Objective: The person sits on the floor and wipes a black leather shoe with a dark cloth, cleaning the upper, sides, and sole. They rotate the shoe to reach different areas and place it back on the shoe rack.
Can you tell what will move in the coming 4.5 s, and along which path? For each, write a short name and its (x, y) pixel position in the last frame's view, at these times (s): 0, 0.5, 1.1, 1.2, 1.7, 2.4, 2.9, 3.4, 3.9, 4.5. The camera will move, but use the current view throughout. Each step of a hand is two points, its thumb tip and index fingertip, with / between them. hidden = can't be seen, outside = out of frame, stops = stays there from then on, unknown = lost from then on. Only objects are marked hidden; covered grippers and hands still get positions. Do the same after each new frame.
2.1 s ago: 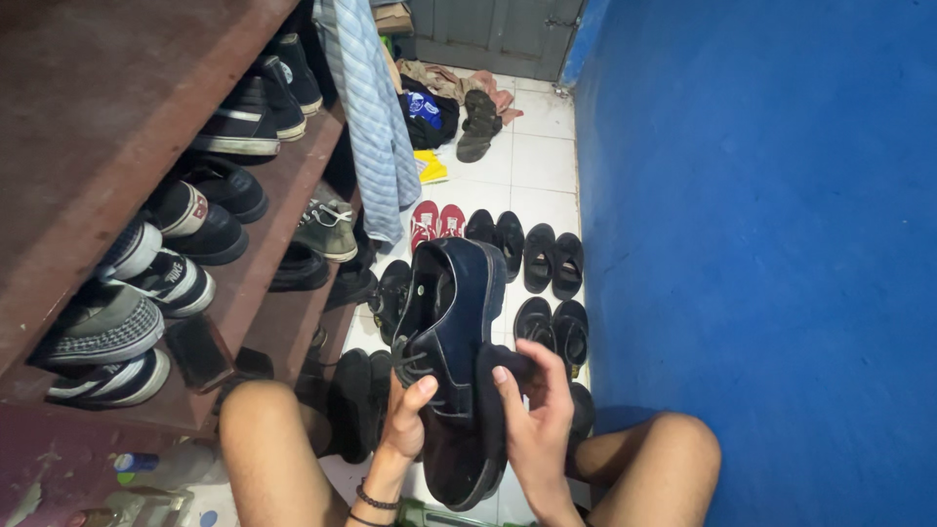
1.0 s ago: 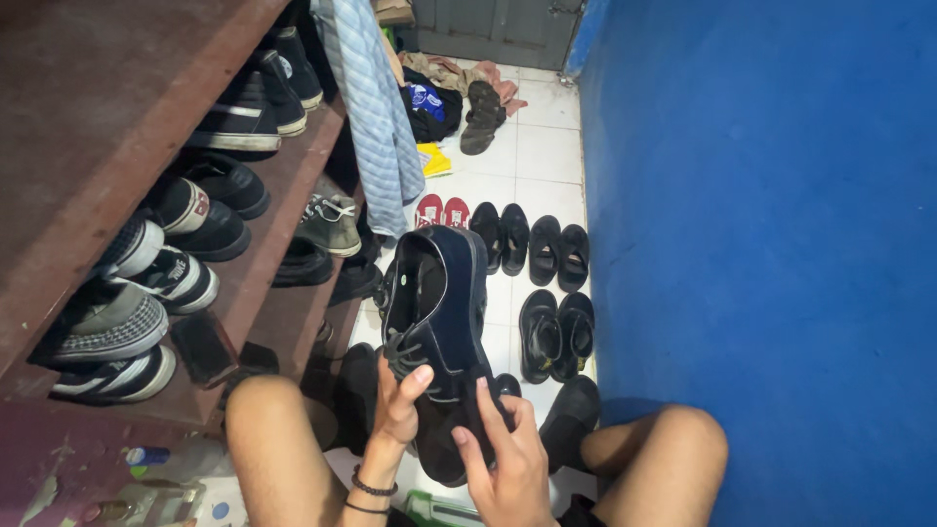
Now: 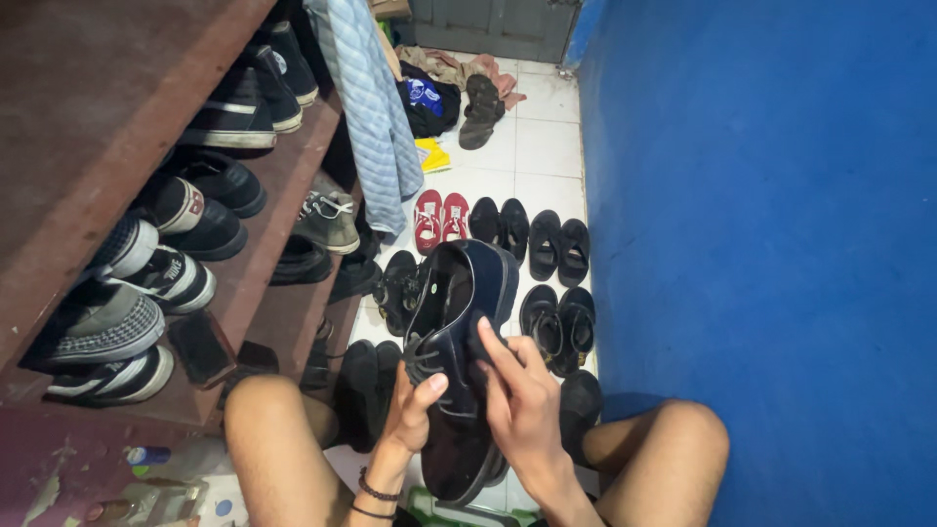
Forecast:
black leather lace-up shoe: (454, 363) (459, 372) (458, 379) (462, 385) (464, 384) (457, 380) (460, 382) (461, 385) (441, 357) (439, 362)
dark wiping cloth: (482, 341) (486, 353) (495, 367) (509, 330) (525, 309) (501, 278) (505, 281) (515, 272) (470, 373) (471, 371)
left hand: (437, 382)/(444, 345) (446, 382)/(450, 340) (441, 385)/(446, 345) (444, 391)/(447, 348) (446, 398)/(452, 357) (440, 401)/(451, 355) (443, 407)/(445, 350) (439, 406)/(453, 356) (411, 385)/(430, 346) (407, 386)/(444, 366)
right hand: (492, 370)/(482, 324) (488, 381)/(473, 333) (490, 378)/(485, 343) (506, 342)/(506, 310) (514, 330)/(522, 287) (498, 311)/(505, 265) (504, 311)/(509, 268) (518, 293)/(522, 253) (463, 413)/(473, 368) (476, 408)/(479, 361)

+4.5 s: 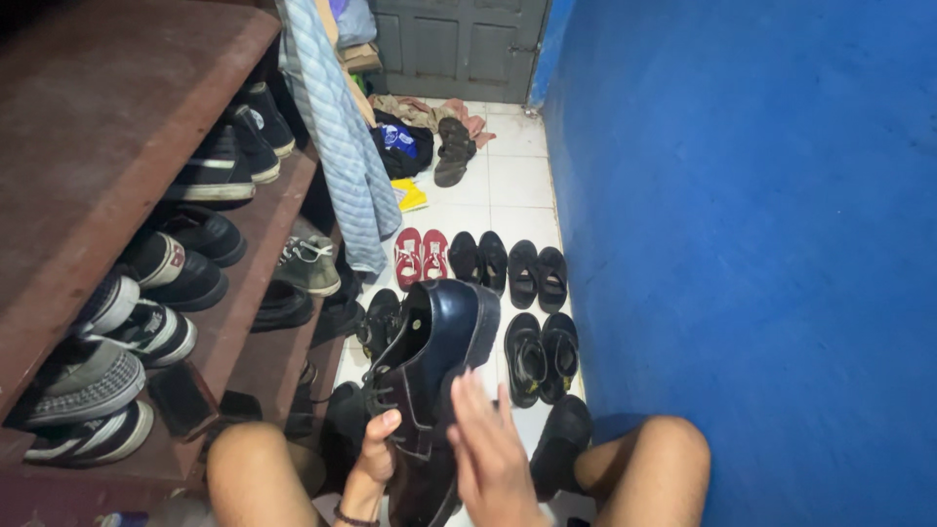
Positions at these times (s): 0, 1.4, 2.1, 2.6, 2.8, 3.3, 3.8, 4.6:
black leather lace-up shoe: (425, 388) (433, 395) (447, 390) (443, 382) (440, 391) (446, 396) (453, 419) (446, 364)
dark wiping cloth: (452, 392) (471, 381) (466, 358) (457, 379) (455, 385) (509, 386) (506, 365) (563, 354)
left hand: (393, 413)/(430, 392) (402, 414)/(436, 388) (436, 395)/(436, 356) (422, 377)/(425, 344) (423, 374)/(424, 339) (429, 363)/(423, 335) (461, 364)/(485, 342) (419, 392)/(362, 322)
right hand: (460, 429)/(459, 383) (468, 421)/(469, 377) (465, 391)/(474, 344) (452, 431)/(448, 386) (458, 427)/(451, 388) (519, 387)/(506, 366) (511, 350)/(506, 346) (555, 343)/(563, 327)

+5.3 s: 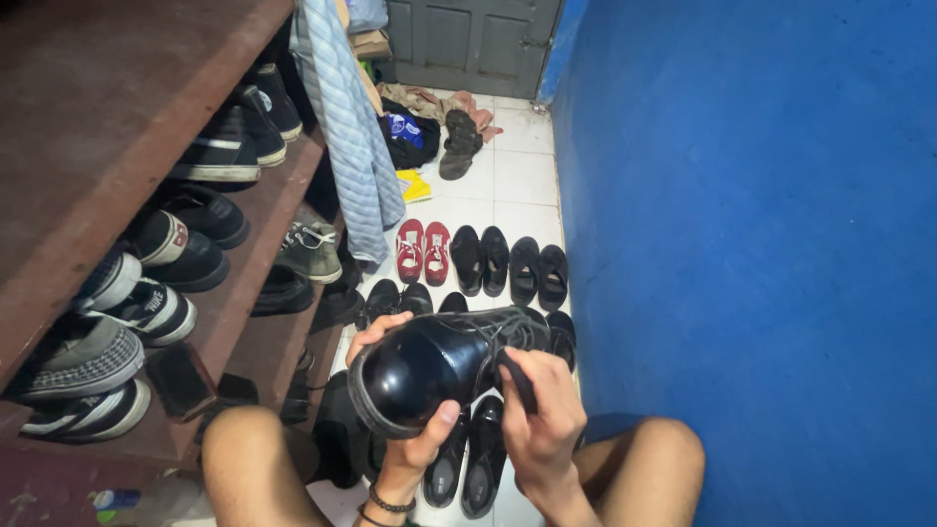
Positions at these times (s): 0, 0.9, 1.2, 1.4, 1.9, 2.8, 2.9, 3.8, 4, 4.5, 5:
black leather lace-up shoe: (447, 366) (448, 363) (450, 370) (448, 371) (449, 371) (465, 389) (466, 387) (456, 379) (454, 376) (467, 392) (443, 375)
dark wiping cloth: (518, 382) (504, 402) (520, 378) (503, 404) (522, 388) (511, 409) (506, 399) (486, 377) (489, 385) (502, 412) (474, 417)
left hand: (448, 395)/(376, 334) (456, 403)/(378, 334) (462, 409)/(389, 339) (460, 403)/(387, 336) (462, 409)/(388, 340) (483, 431)/(420, 363) (485, 429)/(422, 362) (475, 410)/(426, 353) (471, 414)/(423, 351) (483, 431)/(437, 369) (443, 411)/(401, 355)
right hand: (505, 371)/(511, 353) (485, 393)/(498, 379) (497, 370)/(506, 357) (482, 384)/(493, 371) (499, 377)/(507, 363) (505, 413)/(505, 386) (505, 412)/(504, 384) (483, 382)/(476, 355) (480, 385)/(472, 362) (495, 405)/(497, 380) (474, 428)/(467, 410)

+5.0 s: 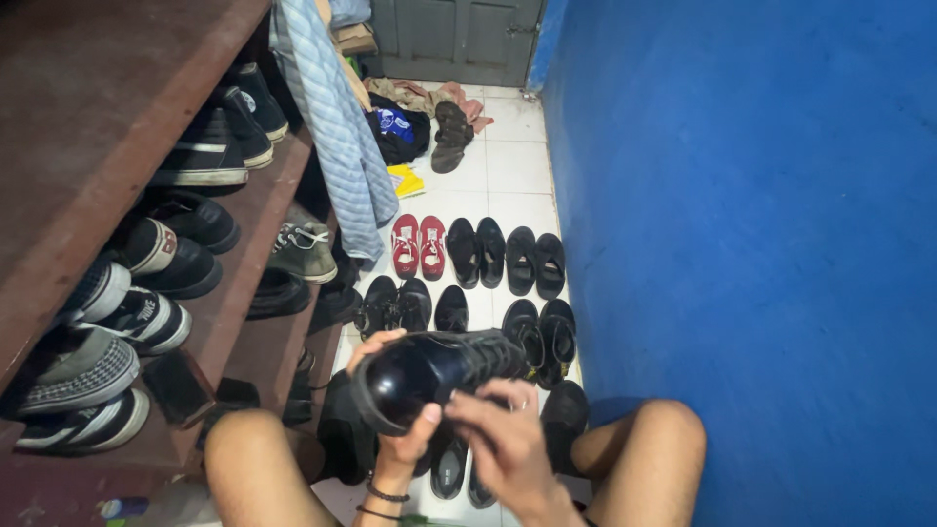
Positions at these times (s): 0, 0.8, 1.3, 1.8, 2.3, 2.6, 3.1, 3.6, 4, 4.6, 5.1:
black leather lace-up shoe: (433, 373) (437, 373) (434, 365) (432, 369) (430, 371) (434, 365) (492, 364) (506, 367) (482, 365) (469, 352) (466, 356)
dark wiping cloth: (466, 414) (477, 403) (491, 379) (494, 365) (497, 368) (528, 374) (565, 374) (560, 367) (513, 364) (476, 356) (472, 356)
left hand: (434, 409)/(391, 354) (421, 415)/(419, 379) (414, 406)/(406, 368) (408, 402)/(394, 364) (405, 399)/(389, 360) (388, 392)/(379, 345) (415, 375)/(339, 324) (470, 432)/(461, 334) (467, 429)/(430, 350) (462, 420)/(425, 375) (462, 425)/(424, 380)
right hand: (466, 425)/(457, 407) (472, 426)/(480, 391) (467, 403)/(501, 359) (465, 394)/(482, 353) (479, 393)/(479, 363) (526, 381)/(523, 364) (572, 364)/(577, 352) (567, 354)/(572, 341) (507, 359)/(509, 340) (475, 375)/(468, 346) (471, 374)/(464, 348)

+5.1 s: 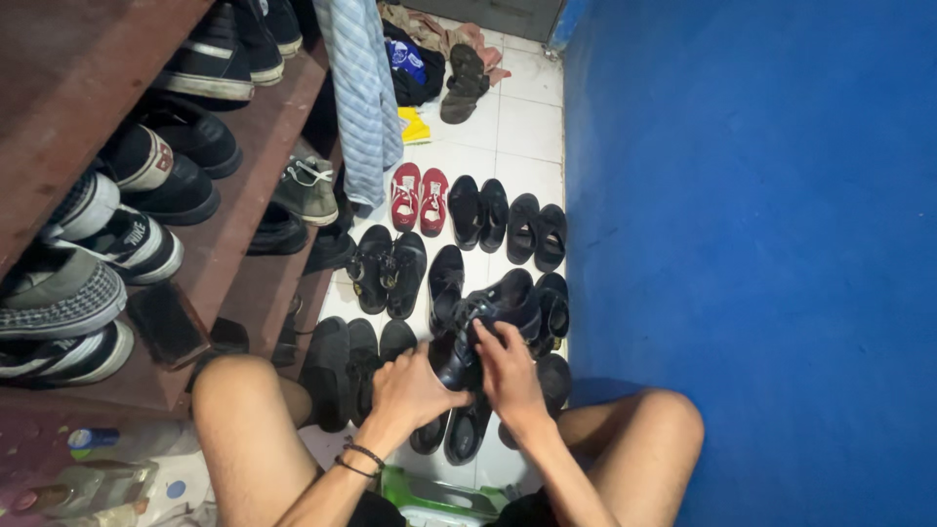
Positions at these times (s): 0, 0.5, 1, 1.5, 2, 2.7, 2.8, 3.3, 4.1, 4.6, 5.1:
black leather lace-up shoe: (477, 329) (476, 331) (476, 331) (479, 333) (480, 334) (487, 327) (487, 323) (488, 322) (488, 312) (479, 313) (479, 315)
dark wiping cloth: (486, 331) (505, 318) (497, 326) (497, 333) (499, 335) (508, 334) (494, 349) (516, 325) (505, 330) (517, 300) (532, 275)
left hand: (468, 400)/(429, 348) (470, 401)/(421, 337) (468, 400)/(421, 332) (469, 403)/(422, 331) (469, 401)/(425, 331) (480, 398)/(444, 348) (475, 398)/(435, 344) (476, 396)/(444, 351) (476, 394)/(445, 346) (473, 387)/(438, 334) (479, 387)/(441, 328)
right hand: (483, 349)/(479, 321) (496, 331)/(497, 312) (492, 338)/(490, 314) (495, 341)/(493, 318) (497, 343)/(496, 321) (497, 346)/(499, 320) (487, 358)/(485, 332) (509, 341)/(506, 316) (493, 356)/(498, 320) (489, 330)/(516, 293) (514, 292)/(548, 265)

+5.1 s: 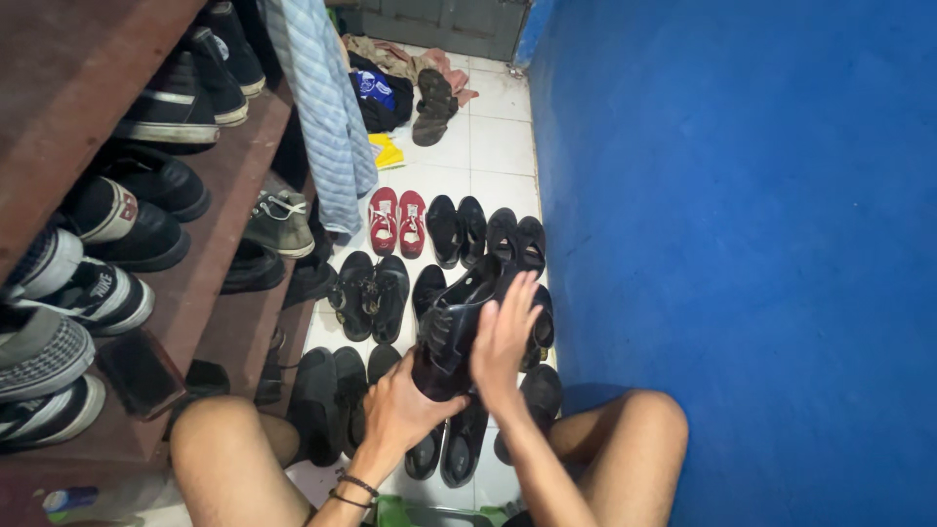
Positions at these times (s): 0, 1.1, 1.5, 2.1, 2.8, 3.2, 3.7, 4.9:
black leather lace-up shoe: (460, 329) (462, 325) (468, 329) (464, 329) (460, 320) (452, 311) (446, 323) (450, 326)
dark wiping cloth: (508, 285) (509, 333) (516, 331) (505, 314) (485, 320) (459, 330) (478, 300) (498, 282)
left hand: (463, 401)/(424, 345) (465, 399)/(416, 341) (469, 406)/(429, 347) (467, 405)/(426, 355) (457, 394)/(423, 350) (449, 385)/(413, 345) (453, 398)/(413, 352) (450, 404)/(417, 361)
right hand: (491, 304)/(523, 275) (528, 326)/(514, 315) (533, 322)/(522, 309) (493, 335)/(499, 312) (461, 348)/(486, 310) (452, 355)/(457, 317) (469, 330)/(467, 293) (497, 317)/(487, 285)

